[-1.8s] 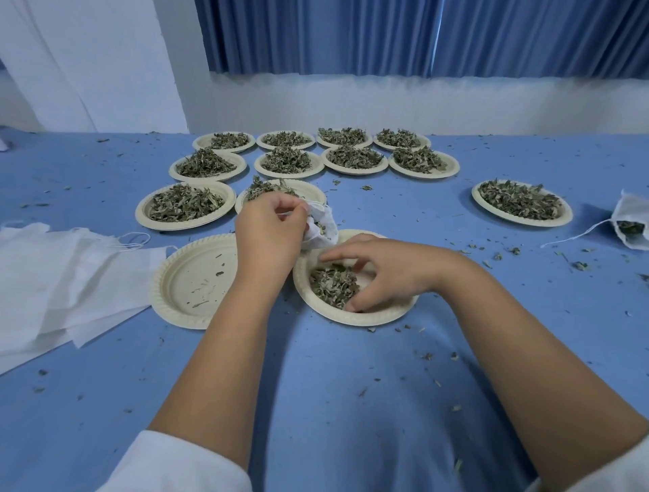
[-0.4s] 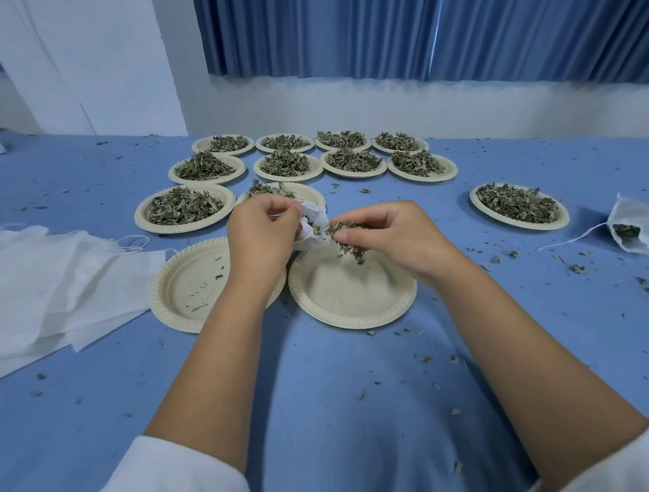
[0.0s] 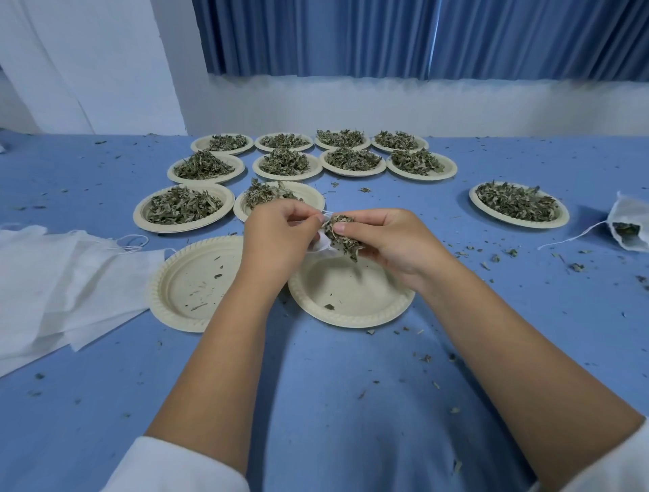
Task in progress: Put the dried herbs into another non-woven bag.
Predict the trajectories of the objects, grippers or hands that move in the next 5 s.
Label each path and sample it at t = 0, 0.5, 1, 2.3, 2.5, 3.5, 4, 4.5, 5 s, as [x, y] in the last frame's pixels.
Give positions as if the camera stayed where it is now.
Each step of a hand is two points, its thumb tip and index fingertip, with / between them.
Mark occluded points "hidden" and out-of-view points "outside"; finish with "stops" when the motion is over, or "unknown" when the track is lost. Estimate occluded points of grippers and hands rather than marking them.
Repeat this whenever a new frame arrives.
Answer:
white non-woven drawstring bag: [319, 237] [331, 246] [326, 249] [336, 250] [335, 241] [333, 241] stops
bunch of dried herbs: [344, 236] [349, 250] [342, 240] hidden hidden hidden hidden hidden hidden
left hand: [318, 215]/[324, 216] [332, 222]/[338, 224] [328, 220]/[334, 222] [340, 223]/[346, 227] [329, 214]/[336, 218] [318, 216]/[325, 219] [313, 210]/[322, 214] stops
right hand: [332, 231]/[330, 221] [339, 244]/[344, 236] [340, 243]/[329, 228] [340, 234]/[344, 232] [338, 224]/[344, 222] [357, 261]/[350, 262] [325, 308]/[314, 287] [327, 298]/[313, 305] [340, 232]/[336, 220]

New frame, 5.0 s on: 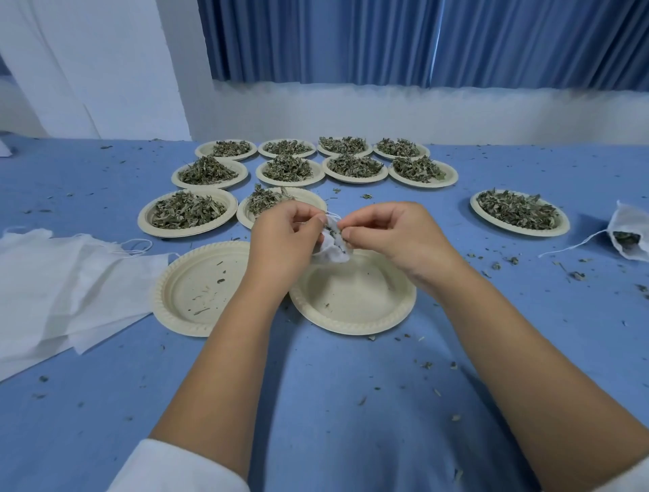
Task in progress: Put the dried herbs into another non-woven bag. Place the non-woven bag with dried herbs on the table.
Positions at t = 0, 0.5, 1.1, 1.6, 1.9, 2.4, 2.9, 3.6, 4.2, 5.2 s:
white non-woven drawstring bag: [332, 244] [332, 240] [340, 244] [357, 266] [344, 245] [352, 264] [356, 237] [464, 199] [605, 217] [595, 231]
left hand: [319, 214]/[325, 217] [324, 214]/[331, 216] [332, 218]/[342, 220] [366, 238]/[372, 242] [340, 216]/[349, 218] [366, 232]/[372, 238] [346, 217]/[352, 220] [494, 244]/[507, 235] [526, 244]/[532, 232] [377, 249]/[381, 253]
right hand: [342, 238]/[339, 227] [341, 225]/[344, 219] [334, 232]/[334, 233] [345, 260]/[342, 259] [339, 239]/[329, 241] [347, 258]/[348, 263] [359, 242]/[347, 250] [500, 211]/[502, 187] [582, 233]/[584, 221] [387, 258]/[395, 261]

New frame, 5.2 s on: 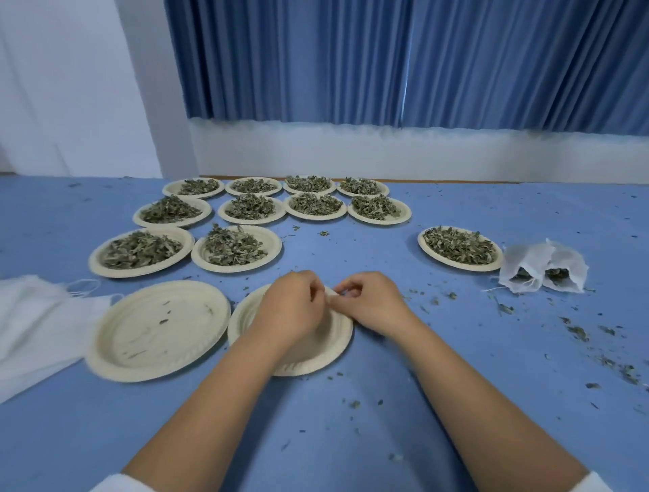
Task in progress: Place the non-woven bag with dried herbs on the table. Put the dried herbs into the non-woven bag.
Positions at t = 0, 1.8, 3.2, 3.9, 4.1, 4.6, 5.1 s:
white non-woven drawstring bag: hidden [68, 258] [245, 263] [257, 265] [266, 265] [233, 242] [269, 254]
white non-woven drawstring bag: hidden [26, 259] [101, 252] stops
beige paper plate: [290, 329] [147, 330] stops
paper plate of dried herbs: [460, 249] [460, 249] [460, 249] [439, 250] [397, 250] [299, 290] [287, 311]
left hand: [316, 288]/[321, 292] [91, 243]/[99, 225] [280, 269]/[278, 282] [274, 272]/[275, 284] [264, 269]/[272, 277] [220, 246]/[225, 240] [267, 258]/[271, 256]
right hand: [327, 296]/[335, 298] [122, 228]/[121, 230] [391, 259]/[391, 280] [400, 262]/[408, 271] [368, 269]/[375, 277] [256, 306]/[281, 321] [286, 263]/[277, 285]

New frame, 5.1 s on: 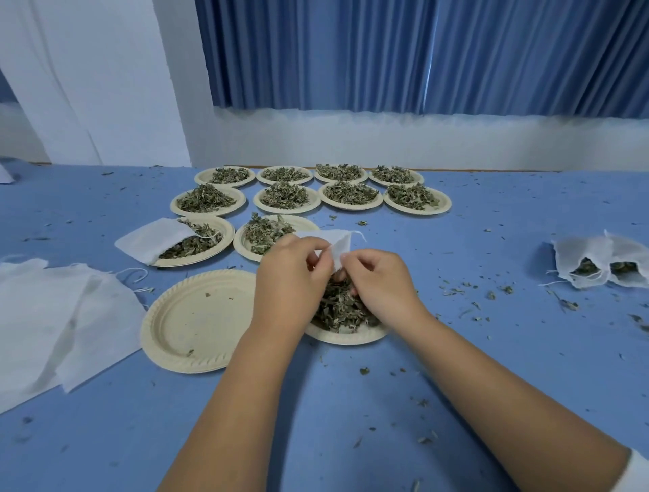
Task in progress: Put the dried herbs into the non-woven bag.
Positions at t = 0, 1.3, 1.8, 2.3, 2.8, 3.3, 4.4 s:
white non-woven drawstring bag: [327, 243] [265, 257] [310, 279] [249, 262] [246, 275] [301, 266] [326, 274]
bunch of dried herbs: hidden [340, 276] [333, 247] [336, 271] [330, 269] [325, 266] [334, 256]
left hand: [326, 248]/[329, 246] [293, 258]/[301, 266] [309, 258]/[318, 270] [314, 257]/[326, 263] [322, 258]/[334, 264] [310, 244]/[319, 244] [320, 250]/[330, 253]
right hand: [343, 253]/[336, 276] [335, 279]/[339, 265] [329, 249]/[336, 240] [329, 281]/[336, 276] [330, 271]/[315, 267] [316, 251]/[325, 250] [326, 262]/[331, 259]

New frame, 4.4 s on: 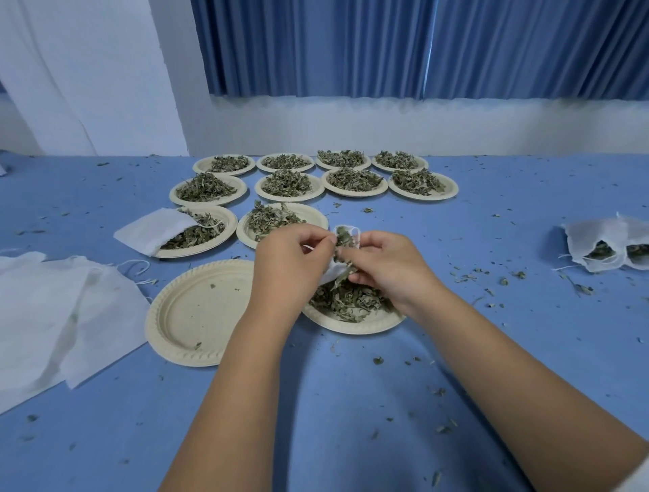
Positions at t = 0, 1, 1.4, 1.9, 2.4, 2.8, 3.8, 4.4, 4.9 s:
white non-woven drawstring bag: [337, 262] [332, 259] [327, 263] [337, 267] [319, 246] [316, 244] [333, 267] [256, 268] [253, 273]
bunch of dried herbs: [344, 243] [335, 245] [328, 252] [324, 246] [319, 240] [317, 241] hidden hidden hidden
bunch of dried herbs: hidden hidden hidden hidden hidden [339, 284] [356, 235] [353, 245] [357, 250]
left hand: [329, 237]/[340, 239] [321, 233]/[330, 237] [310, 231]/[321, 232] [328, 240]/[339, 243] [299, 224]/[308, 228] [296, 227]/[308, 230] [326, 238]/[338, 249] [322, 239]/[336, 237] [329, 242]/[337, 243]
right hand: [335, 250]/[340, 247] [339, 241]/[340, 235] [338, 256]/[331, 253] [341, 256]/[337, 249] [356, 245]/[355, 245] [331, 297]/[328, 278] [346, 228]/[356, 211] [338, 256]/[345, 245] [337, 257]/[338, 255]

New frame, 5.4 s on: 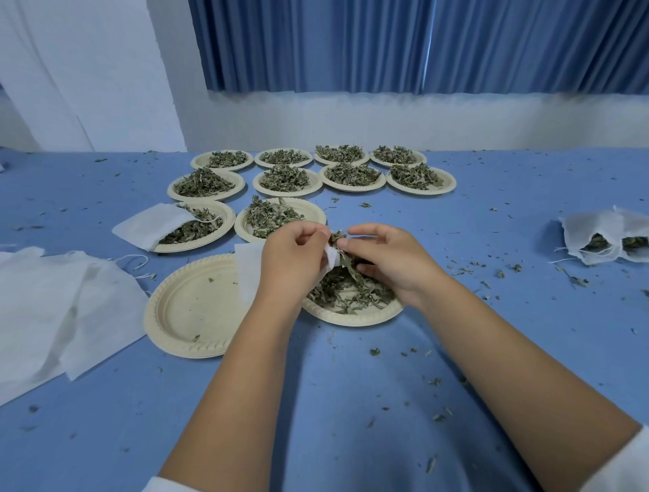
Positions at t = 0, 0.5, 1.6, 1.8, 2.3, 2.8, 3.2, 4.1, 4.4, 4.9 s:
white non-woven drawstring bag: [251, 266] [335, 260] [261, 266] [331, 258] [272, 261] [338, 256] [272, 260] [329, 252] [333, 262] [307, 244]
left hand: [323, 229]/[331, 231] [334, 229]/[332, 232] [331, 231]/[334, 235] [327, 231]/[333, 232] [354, 234]/[359, 239] [336, 228]/[341, 232] [355, 236]/[357, 240] [323, 231]/[328, 236] [335, 243]/[337, 250] [300, 224]/[305, 229]
right hand: [336, 241]/[342, 234] [333, 250]/[344, 243] [334, 249]/[336, 249] [333, 243]/[339, 239] [337, 252]/[335, 256] [338, 235]/[330, 237] [336, 254]/[331, 257] [349, 227]/[331, 218] [343, 230]/[318, 231] [326, 282]/[329, 253]

